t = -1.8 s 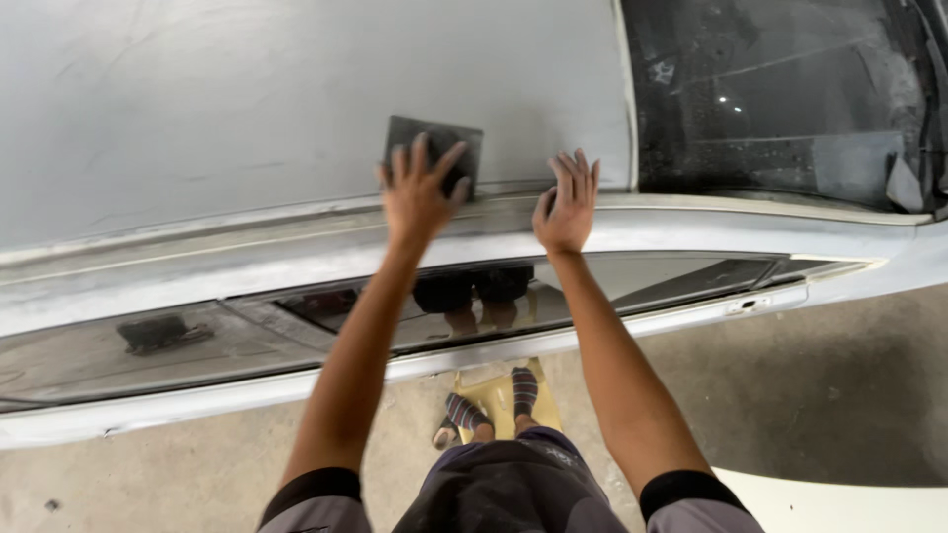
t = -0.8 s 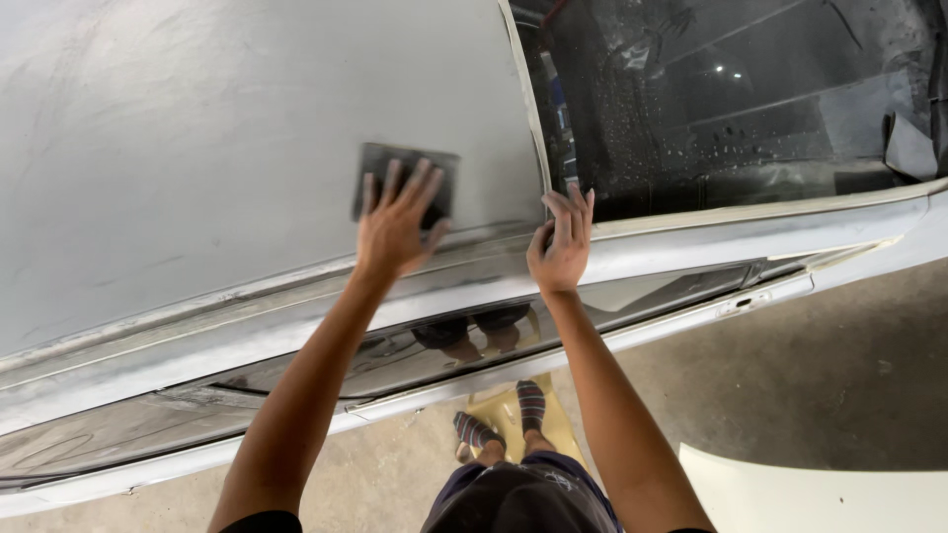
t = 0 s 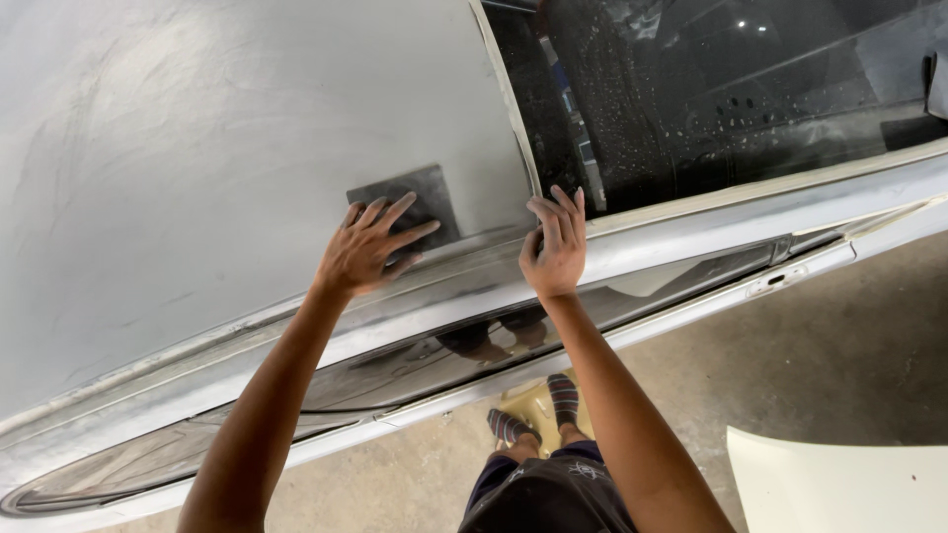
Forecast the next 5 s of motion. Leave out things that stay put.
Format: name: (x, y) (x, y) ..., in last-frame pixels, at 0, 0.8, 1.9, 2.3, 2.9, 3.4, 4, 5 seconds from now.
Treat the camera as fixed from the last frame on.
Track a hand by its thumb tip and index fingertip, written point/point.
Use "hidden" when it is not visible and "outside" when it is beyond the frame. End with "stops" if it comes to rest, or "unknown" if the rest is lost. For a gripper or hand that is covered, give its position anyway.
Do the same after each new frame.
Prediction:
dark gray sandpaper sheet: (403, 213) (446, 201) (475, 203) (469, 205) (467, 201) (465, 203) (455, 205) (452, 203)
left hand: (426, 254)/(441, 223) (482, 240)/(498, 218) (510, 239)/(514, 215) (516, 237)/(516, 213) (512, 234)/(510, 210) (508, 234)/(507, 210) (506, 235)/(501, 209) (516, 234)/(513, 208)
right hand: (548, 226)/(532, 203) (551, 232)/(535, 208) (550, 236)/(535, 213) (549, 236)/(533, 213) (549, 236)/(533, 214) (549, 234)/(531, 213) (548, 233)/(531, 213) (600, 201)/(592, 178)

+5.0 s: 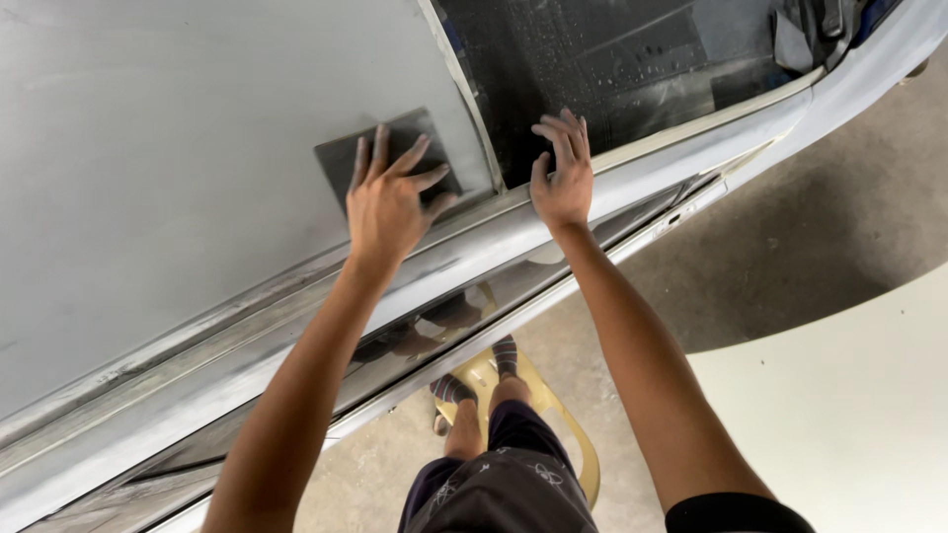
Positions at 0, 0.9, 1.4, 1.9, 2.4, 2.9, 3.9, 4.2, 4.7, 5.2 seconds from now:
dark gray sandpaper sheet: (387, 169) (390, 176) (420, 163) (414, 173) (389, 175) (407, 165) (409, 158) (403, 161) (368, 177) (308, 171)
left hand: (466, 199)/(459, 169) (467, 197)/(463, 168) (475, 199)/(470, 171) (485, 196)/(477, 171) (461, 198)/(447, 170) (467, 188)/(455, 162) (434, 173)/(421, 146) (446, 184)/(435, 160) (436, 193)/(421, 163) (392, 175)/(377, 138)
right hand: (547, 155)/(538, 131) (548, 157)/(546, 162) (550, 157)/(548, 160) (543, 156)/(545, 155) (537, 153)/(542, 153) (538, 152)/(543, 152) (531, 145)/(539, 145) (534, 149)/(543, 145) (542, 150)/(546, 151) (545, 144)/(548, 143)

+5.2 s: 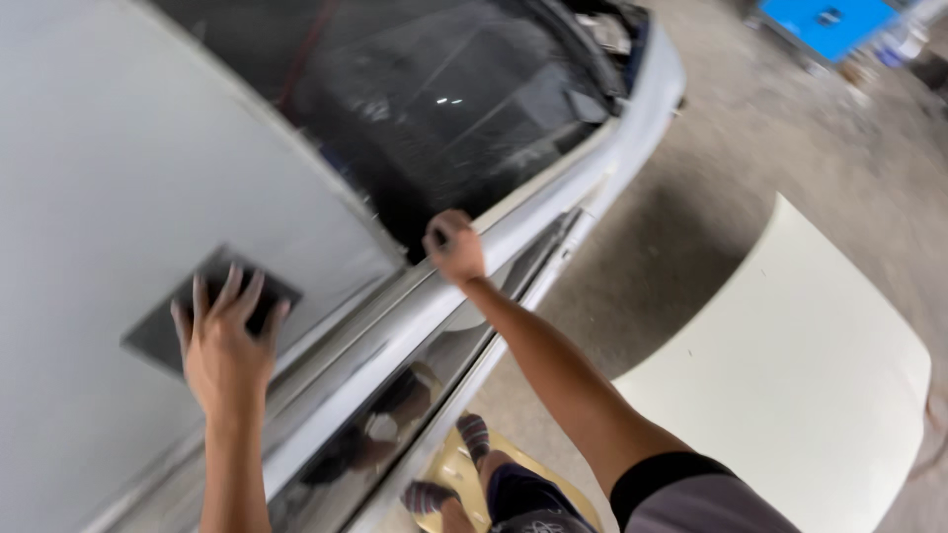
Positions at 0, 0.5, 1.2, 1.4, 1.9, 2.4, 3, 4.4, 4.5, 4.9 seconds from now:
dark gray sandpaper sheet: (212, 318) (163, 326) (142, 363) (152, 340) (155, 368) (150, 252) (124, 338) (200, 144) (144, 226) (102, 175)
left hand: (300, 298)/(277, 269) (231, 313)/(187, 289) (117, 430)/(59, 415) (87, 462)/(39, 442) (87, 471)/(42, 452) (101, 476)/(54, 457) (70, 511)/(19, 474) (64, 507)/(33, 467) (65, 506)/(31, 466) (65, 511)/(19, 470)
right hand: (432, 234)/(434, 232) (429, 217)/(431, 212) (194, 395)/(119, 373) (217, 361)/(152, 360) (194, 360)/(142, 348) (146, 298)/(114, 265) (175, 347)/(126, 325) (182, 224)/(151, 194) (178, 279)/(133, 253) (130, 236)/(91, 210)

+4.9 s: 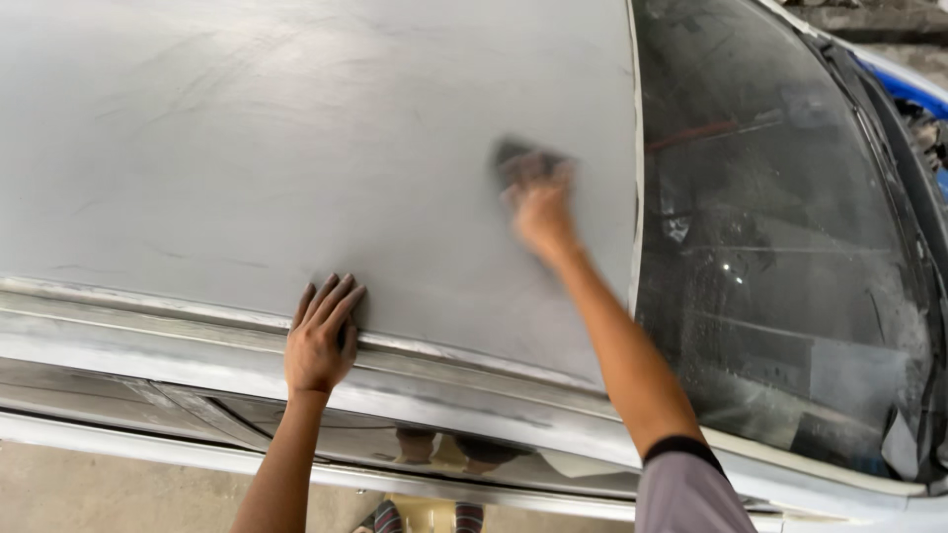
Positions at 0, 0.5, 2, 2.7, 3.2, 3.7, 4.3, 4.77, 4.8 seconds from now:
dark gray sandpaper sheet: (530, 172) (435, 236) (403, 240) (411, 289) (407, 240) (531, 215) (493, 112) (545, 118) (511, 94)
left hand: (347, 320)/(360, 284) (345, 318)/(354, 280) (348, 318)/(344, 272) (370, 325)/(377, 288) (413, 267)/(430, 227) (544, 243)/(557, 213) (505, 134)/(510, 107) (555, 130)/(554, 117) (528, 110)/(523, 100)
right hand: (504, 211)/(505, 182) (457, 245)/(450, 208) (410, 268)/(401, 233) (448, 313)/(429, 289) (463, 286)/(468, 254) (526, 283)/(552, 251) (539, 263)/(559, 227) stops

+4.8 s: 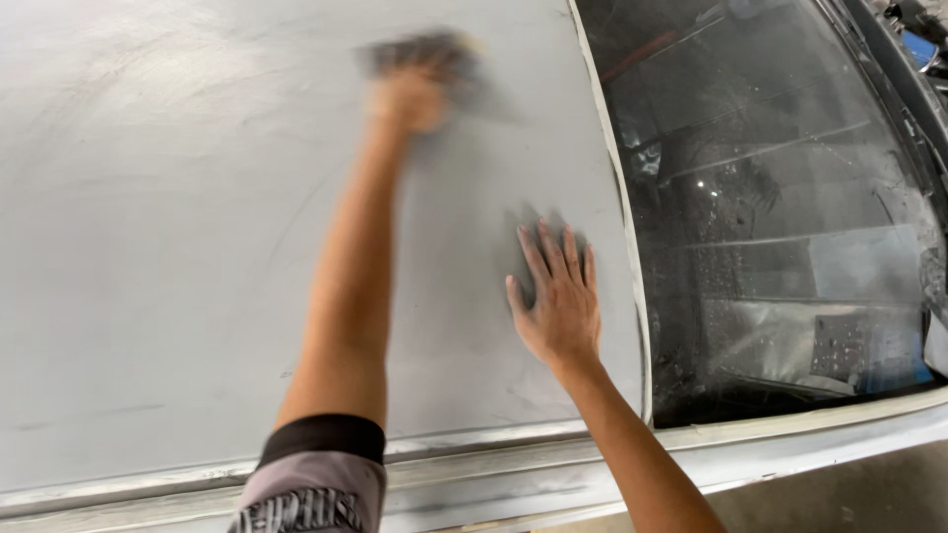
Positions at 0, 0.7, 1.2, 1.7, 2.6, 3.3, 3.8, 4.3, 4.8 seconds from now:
dark gray sandpaper sheet: (419, 68) (265, 60) (378, 55) (377, 76) (197, 96) (454, 113) (466, 168) (323, 317) (299, 340)
left hand: (446, 83)/(437, 72) (310, 64)/(313, 27) (417, 58)/(418, 56) (395, 87)/(406, 58) (258, 100)/(255, 72) (415, 112)/(444, 95) (426, 154)/(449, 130) (385, 346)/(381, 302) (342, 355)/(334, 319)
right hand: (511, 280)/(525, 227) (513, 283)/(525, 230) (519, 288)/(530, 234) (518, 286)/(529, 233) (521, 283)/(532, 232) (522, 288)/(530, 237) (518, 281)/(526, 230) (514, 284)/(517, 240) (627, 352)/(641, 316)

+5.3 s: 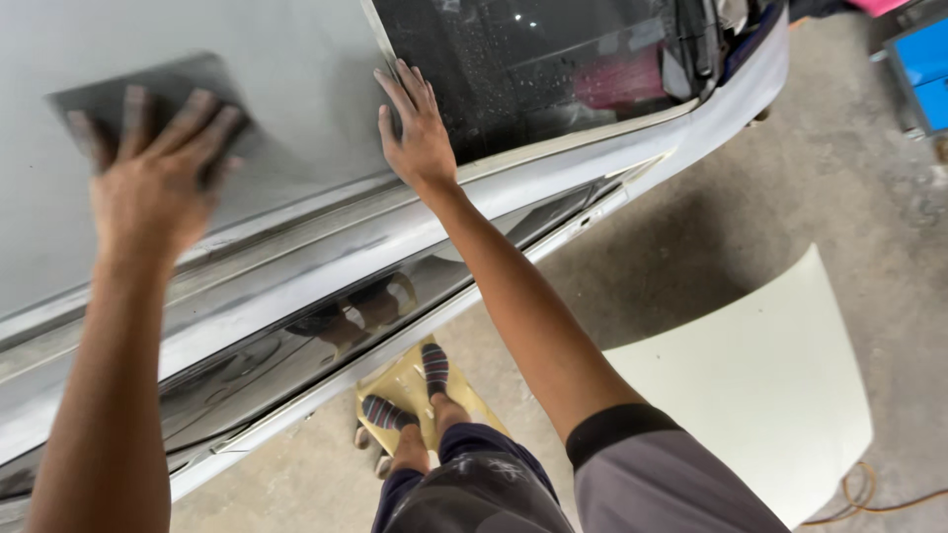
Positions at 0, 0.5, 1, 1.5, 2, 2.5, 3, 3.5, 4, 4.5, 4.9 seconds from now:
dark gray sandpaper sheet: (151, 124) (170, 153) (304, 158) (339, 160) (303, 176) (335, 162) (332, 165) (293, 165) (318, 158) (158, 52) (165, 8)
left hand: (276, 169)/(271, 116) (261, 185)/(259, 140) (347, 207)/(356, 160) (370, 209)/(379, 168) (369, 215)/(379, 172) (366, 211)/(381, 168) (370, 214)/(382, 170) (334, 211)/(337, 168) (359, 208)/(372, 170) (268, 111)/(263, 62) (286, 70)/(274, 20)
right hand: (378, 94)/(369, 51) (402, 121)/(387, 84) (421, 129)/(398, 91) (417, 132)/(396, 97) (417, 131)/(398, 96) (420, 129)/(399, 96) (418, 132)/(400, 97) (407, 125)/(396, 61) (413, 136)/(407, 63) (421, 123)/(398, 87) (423, 121)/(400, 86)

